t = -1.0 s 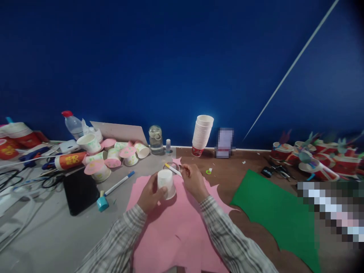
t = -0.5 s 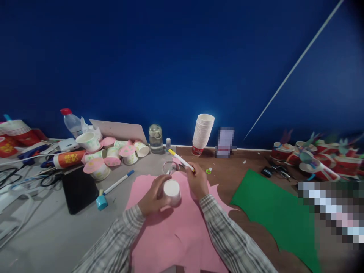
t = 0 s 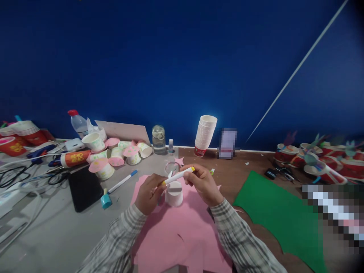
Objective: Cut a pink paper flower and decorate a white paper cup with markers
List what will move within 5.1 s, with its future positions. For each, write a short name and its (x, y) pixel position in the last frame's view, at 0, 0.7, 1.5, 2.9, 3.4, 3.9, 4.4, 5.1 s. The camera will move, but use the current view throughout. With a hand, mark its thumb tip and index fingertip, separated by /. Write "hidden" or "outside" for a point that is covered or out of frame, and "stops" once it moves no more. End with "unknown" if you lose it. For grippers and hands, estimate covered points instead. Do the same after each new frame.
white paper cup: (175, 195) (175, 195) (175, 195) (175, 186) (171, 193) (157, 181) stops
white marker with yellow ends: (178, 176) (195, 195) hidden (192, 178) (190, 179) (187, 202) (181, 208) (180, 209)
left hand: (164, 185)/(169, 179) (166, 198)/(173, 206) (153, 191)/(156, 204) (153, 177)/(160, 173) (166, 194)/(168, 173) (156, 182)/(155, 168) (157, 182)/(156, 168) (154, 178)/(157, 168)
right hand: (185, 173)/(181, 171) (173, 199)/(168, 203) unknown

